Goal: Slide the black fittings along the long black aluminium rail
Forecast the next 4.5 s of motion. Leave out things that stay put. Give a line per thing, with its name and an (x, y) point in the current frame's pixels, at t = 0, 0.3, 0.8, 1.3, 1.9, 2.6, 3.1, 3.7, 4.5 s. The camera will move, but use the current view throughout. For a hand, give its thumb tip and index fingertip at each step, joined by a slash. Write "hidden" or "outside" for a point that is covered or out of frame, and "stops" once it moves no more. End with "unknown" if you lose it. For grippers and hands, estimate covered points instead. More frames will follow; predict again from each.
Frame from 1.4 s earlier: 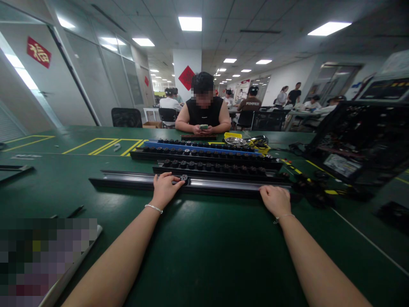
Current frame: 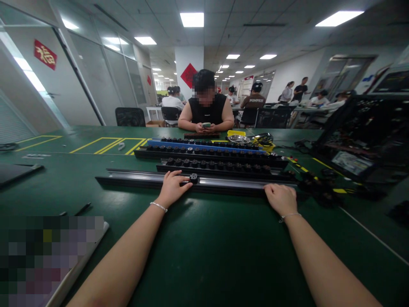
small round black fitting: (194, 177) (195, 178) (198, 178) (198, 178) (202, 178) (206, 179) (211, 179) stops
left hand: (191, 183)/(190, 180) (192, 185)/(191, 181) (195, 188)/(194, 181) (192, 189)/(194, 180) (193, 191)/(198, 181) (195, 192)/(201, 183) stops
right hand: (268, 188)/(263, 192) (268, 187)/(263, 191) (268, 187)/(263, 191) (268, 187)/(263, 191) (268, 187)/(263, 192) (226, 189)/(225, 183) (207, 179)/(211, 177) (209, 180)/(212, 176) (210, 180)/(213, 177)

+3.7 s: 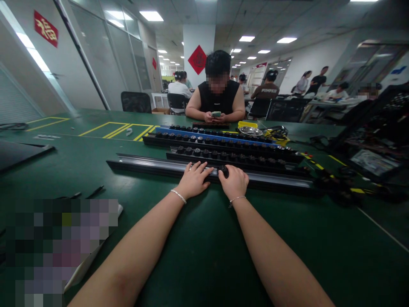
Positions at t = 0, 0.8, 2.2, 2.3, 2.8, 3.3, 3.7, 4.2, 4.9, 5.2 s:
small round black fitting: (224, 171) (225, 170) (234, 172) (234, 172) (239, 172) (241, 172) (244, 173) (247, 173) (251, 173) (251, 174)
right hand: (221, 171)/(224, 167) (222, 171)/(225, 168) (231, 172)/(233, 170) (230, 172)/(232, 170) (236, 173)/(238, 170) (239, 173)/(241, 170) (241, 173)/(243, 171) (245, 173)/(246, 174) (249, 174)/(249, 175) (248, 174)/(249, 173)

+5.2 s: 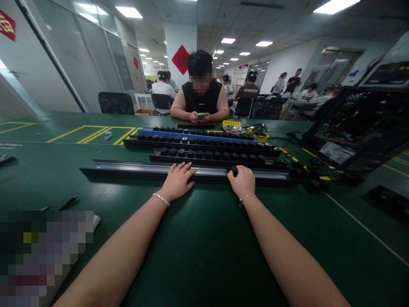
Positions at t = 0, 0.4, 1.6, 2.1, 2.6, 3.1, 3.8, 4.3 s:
small round black fitting: (235, 171) (240, 171) (243, 171) (246, 171) (248, 171) (251, 172) (253, 173) (254, 173)
right hand: (232, 171)/(233, 170) (237, 172)/(239, 169) (241, 171)/(242, 173) (243, 171)/(244, 173) (245, 172)/(245, 173) (247, 172)/(248, 173) (248, 173)/(249, 171) (250, 173)/(252, 172)

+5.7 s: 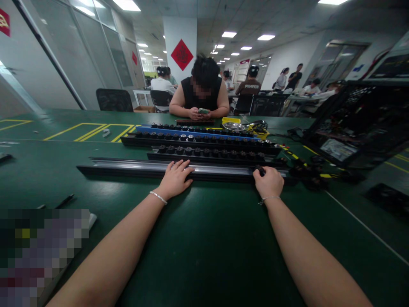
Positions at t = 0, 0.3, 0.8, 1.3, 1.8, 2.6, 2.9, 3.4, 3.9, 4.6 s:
small round black fitting: (261, 171) (264, 171) (268, 171) (271, 171) (275, 172) (284, 173) (287, 173) (290, 173) (294, 173) (298, 174)
right hand: (257, 170)/(259, 171) (260, 170)/(262, 171) (263, 171)/(265, 170) (267, 171)/(269, 170) (270, 172)/(273, 170) (280, 172)/(281, 170) (282, 173)/(285, 171) (286, 173)/(288, 171) (289, 173)/(292, 172) (292, 172)/(297, 172)

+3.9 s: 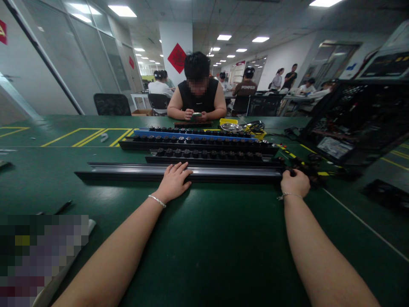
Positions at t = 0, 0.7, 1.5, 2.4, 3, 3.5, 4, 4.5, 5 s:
small round black fitting: (292, 172) (296, 173) (315, 177) hidden hidden hidden hidden hidden hidden
black rail filled with fittings: (213, 159) (213, 159) (213, 159) (213, 156) (211, 156) (214, 149) (202, 152) (187, 169) (175, 176)
small round black fitting: hidden hidden hidden hidden hidden hidden (266, 156) (249, 168) hidden
left hand: (189, 182)/(192, 173) (189, 182)/(192, 173) (189, 181)/(190, 175) (191, 180)/(188, 178) (195, 182)/(194, 177) (194, 178)/(194, 174) (197, 167)/(197, 160) (206, 185)/(211, 179) (231, 187)/(238, 175)
right hand: (287, 172)/(290, 171) (290, 172)/(295, 171) (307, 175)/(310, 175) (270, 161)/(271, 161) (261, 165)/(264, 164) (270, 161)/(274, 158) (269, 168)/(272, 167) (250, 178)/(254, 181) (236, 183)/(237, 183)

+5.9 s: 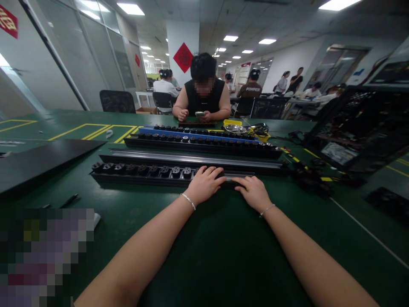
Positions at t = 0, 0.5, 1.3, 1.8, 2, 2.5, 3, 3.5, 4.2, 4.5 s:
small round black fitting: hidden (221, 174) (227, 175) (227, 175) (228, 175) (232, 176) (233, 176) (238, 175) (243, 176) (247, 176)
left hand: (219, 187)/(225, 180) (213, 183)/(210, 168) stops
right hand: (236, 187)/(232, 180) (219, 175)/(221, 169) (222, 175)/(224, 173) (223, 176)/(225, 173) (224, 175)/(226, 174) (228, 175)/(230, 174) (230, 176)/(231, 174) (235, 176)/(237, 174) (240, 176)/(241, 175) (243, 177)/(244, 175)

